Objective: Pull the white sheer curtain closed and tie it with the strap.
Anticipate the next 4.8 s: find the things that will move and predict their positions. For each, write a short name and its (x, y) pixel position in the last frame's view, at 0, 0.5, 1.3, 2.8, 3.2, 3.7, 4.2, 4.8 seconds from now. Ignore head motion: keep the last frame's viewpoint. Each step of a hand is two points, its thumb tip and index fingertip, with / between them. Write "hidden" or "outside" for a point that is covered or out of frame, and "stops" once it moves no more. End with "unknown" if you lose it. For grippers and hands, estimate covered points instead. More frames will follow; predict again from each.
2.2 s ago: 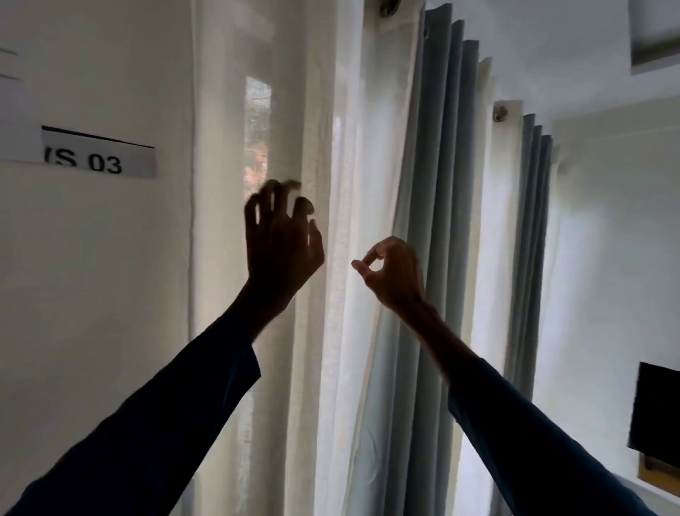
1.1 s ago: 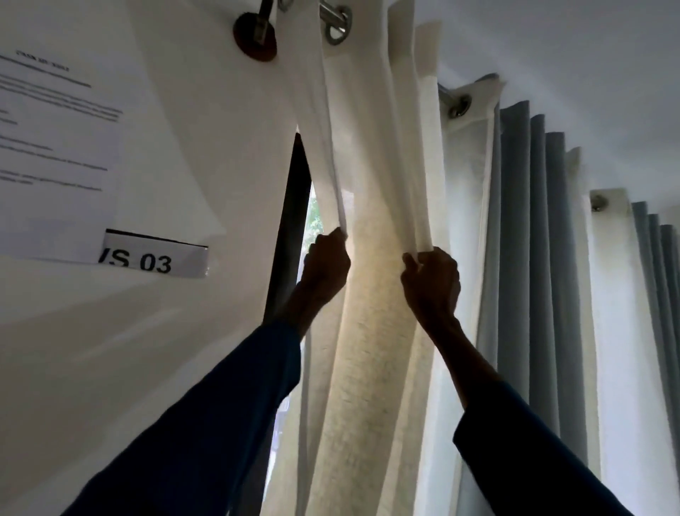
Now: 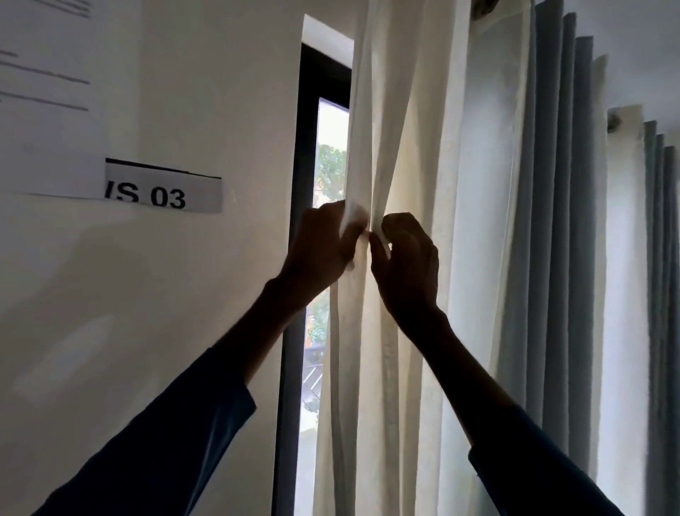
white sheer curtain: (382, 309) (387, 364) (388, 341) (392, 281) (392, 252) (357, 272) (370, 272) (394, 247)
left hand: (364, 214)/(364, 218) (373, 290)/(377, 299) (368, 357)/(370, 361) (392, 159)/(373, 166) (355, 165)/(349, 176) (333, 162)/(326, 164) (361, 170)/(354, 189) (373, 172)/(357, 182)
right hand: (374, 235)/(382, 238) (376, 297)/(382, 288) (374, 373)/(378, 352) (368, 201)/(366, 193) (420, 177)/(446, 170) (348, 181)/(342, 178) (375, 193)/(372, 186) (433, 183)/(472, 171)

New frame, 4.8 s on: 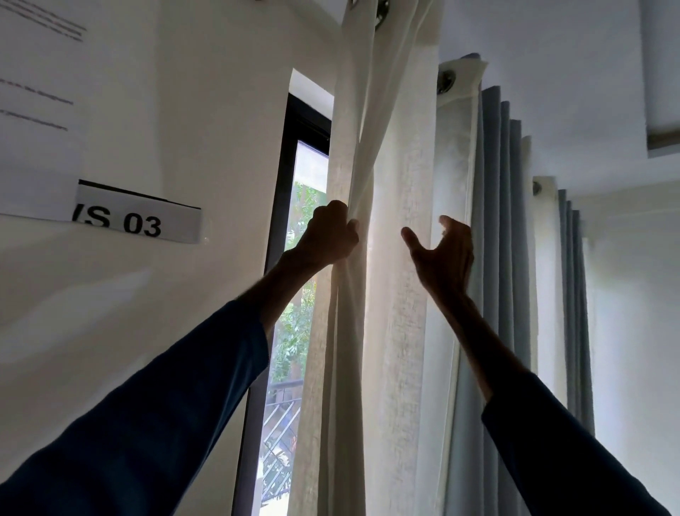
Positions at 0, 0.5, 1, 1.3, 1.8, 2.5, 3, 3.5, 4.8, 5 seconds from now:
white sheer curtain: (372, 287) (345, 288) (356, 303) (365, 310) (365, 321) (367, 260) (341, 273) (346, 324) (342, 377) (346, 401)
left hand: (354, 216)/(337, 223) (329, 214)/(316, 221) (347, 228)/(341, 240) (358, 224)/(355, 237) (387, 217)/(364, 235) (336, 221)/(320, 234) (336, 225)/(329, 238) (355, 274)/(343, 273) (350, 272)/(337, 275) (349, 302)/(326, 299)
right hand: (405, 230)/(438, 222) (362, 217)/(352, 219) (362, 226)/(358, 223) (365, 243)/(365, 236) (366, 257)/(366, 260) (436, 240)/(443, 236) (352, 198)/(351, 206) (358, 298)/(356, 281) (356, 308)/(349, 308) (356, 338)/(358, 337)

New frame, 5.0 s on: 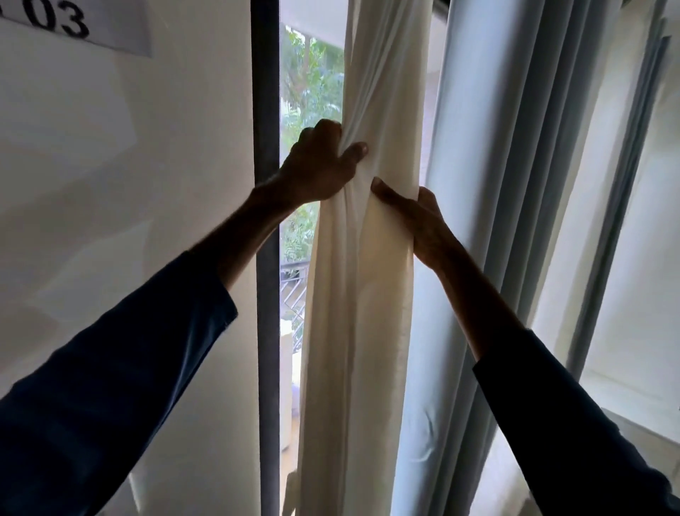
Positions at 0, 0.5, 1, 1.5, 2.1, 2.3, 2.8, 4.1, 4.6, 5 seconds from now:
white sheer curtain: (363, 255) (375, 369) (380, 354) (366, 397) (370, 415) (369, 417) (369, 417) (360, 414) (360, 422) (360, 429)
left hand: (365, 139)/(336, 140) (375, 263)/(354, 254) (384, 412)/(353, 370) (355, 472)/(349, 462) (351, 505)/(348, 482) (346, 511)/(349, 483) (343, 514)/(347, 504) (369, 510)/(351, 484) (373, 504)/(354, 475) (372, 507)/(376, 481)
right hand: (374, 186)/(376, 189) (371, 295)/(383, 299) (350, 431)/(364, 402) (348, 472)/(355, 487) (350, 475)/(361, 494) (350, 475)/(355, 489) (351, 476)/(357, 495) outside/(371, 488) (386, 505)/(377, 494) (379, 510)/(366, 492)

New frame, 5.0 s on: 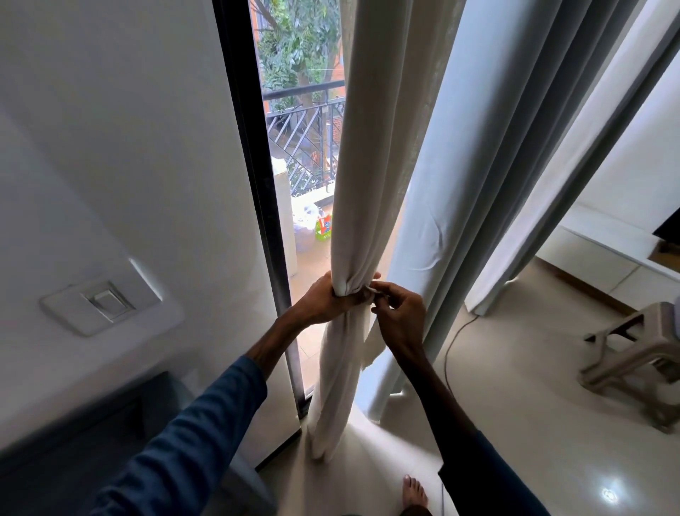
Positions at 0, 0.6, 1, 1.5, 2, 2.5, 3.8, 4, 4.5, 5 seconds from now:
white sheer curtain: (361, 234) (359, 238) (350, 235) (354, 231) (352, 226) (347, 229) (347, 234) (352, 233) stops
white fabric tie strap: (373, 330) (383, 288) (359, 288) (309, 314) (312, 323) (334, 321) (383, 291) (375, 294) (365, 301) (341, 315)
left hand: (371, 294)/(376, 275) (361, 295)/(355, 272) (355, 293)/(346, 266) (355, 291)/(325, 267) (357, 273)/(331, 274) (346, 272)/(325, 276) (352, 301)/(352, 292) (357, 308)/(358, 291) (359, 308)/(357, 295) (357, 292)/(345, 287)
right hand: (377, 297)/(366, 284) (393, 281)/(384, 280) (353, 293)/(355, 292) (367, 284)/(350, 285) (323, 307)/(335, 302) (347, 296)/(340, 290) (405, 284)/(401, 280) (386, 285)/(381, 281) (366, 281)/(348, 289) (327, 329)/(340, 320)

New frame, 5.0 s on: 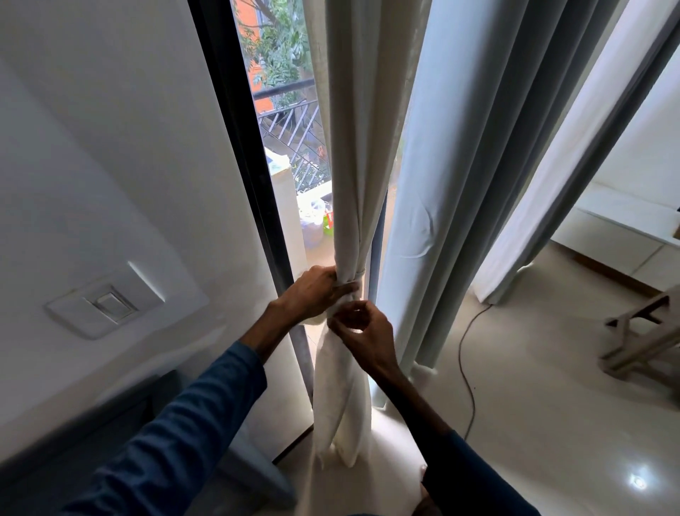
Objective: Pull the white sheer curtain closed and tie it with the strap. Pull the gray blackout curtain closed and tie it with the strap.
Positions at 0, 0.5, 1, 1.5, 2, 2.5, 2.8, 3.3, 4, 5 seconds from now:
white sheer curtain: (355, 229) (338, 224) (348, 215) (343, 202) (347, 204) (353, 184) (366, 184) (369, 145) hidden hidden
gray blackout curtain: (467, 181) (467, 181) (467, 181) (467, 181) (467, 181) (467, 181) (467, 181) (467, 181) (467, 181) outside
white fabric tie strap: (335, 309) (341, 302) (357, 291) (345, 286) (352, 274) (348, 279) (358, 286) (359, 279) hidden hidden
left hand: (359, 285)/(348, 281) (347, 272)/(334, 271) (357, 277)/(352, 274) (350, 260)/(341, 268) (340, 267)/(349, 271) (343, 269)/(344, 271) (356, 268)/(356, 273) (360, 259)/(360, 265) (477, 84)/(470, 20) unknown
right hand: (331, 323)/(343, 314) (340, 307)/(343, 304) (370, 282)/(367, 279) (347, 289)/(343, 284) (357, 270)/(365, 267) (352, 282)/(346, 281) (371, 293)/(363, 280) (356, 288)/(359, 271) (513, 39)/(503, 16) outside

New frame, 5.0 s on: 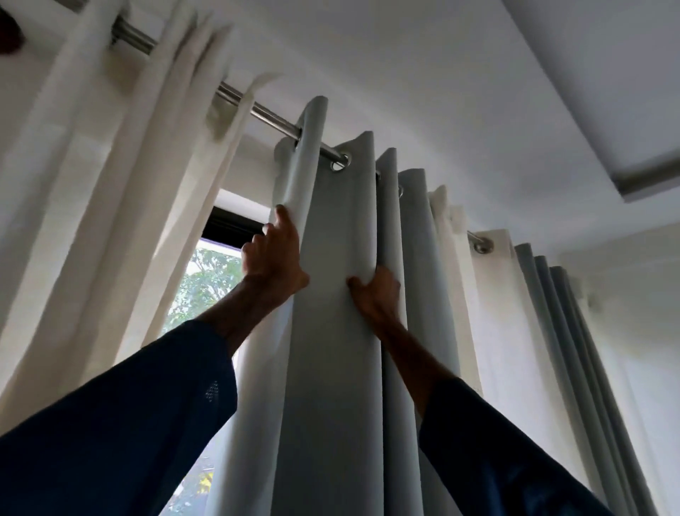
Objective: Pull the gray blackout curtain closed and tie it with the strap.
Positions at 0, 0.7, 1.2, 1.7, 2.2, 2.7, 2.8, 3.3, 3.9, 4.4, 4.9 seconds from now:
gray blackout curtain: (340, 330) (383, 321) (358, 325) (365, 329) (369, 352) (365, 350) (366, 353) (375, 344) (354, 346) (362, 352) (365, 357)
left hand: (301, 276)/(279, 212) (349, 280)/(351, 230) (296, 212)/(280, 206) (312, 250)/(304, 248) (324, 273)/(314, 276) (321, 256)/(317, 279) (328, 248)/(322, 276) (318, 269)/(313, 273) (308, 269)/(299, 272) (316, 281)/(304, 282) (317, 271)/(307, 285)
right hand: (354, 275)/(371, 272) (404, 299)/(412, 299) (347, 235)/(347, 238) (331, 259)/(330, 272) (333, 275)/(329, 267) (332, 280)/(329, 264) (324, 287)/(322, 273) (395, 268)/(411, 265) (330, 250)/(328, 261) (331, 300)/(330, 297) (329, 294)/(330, 301)

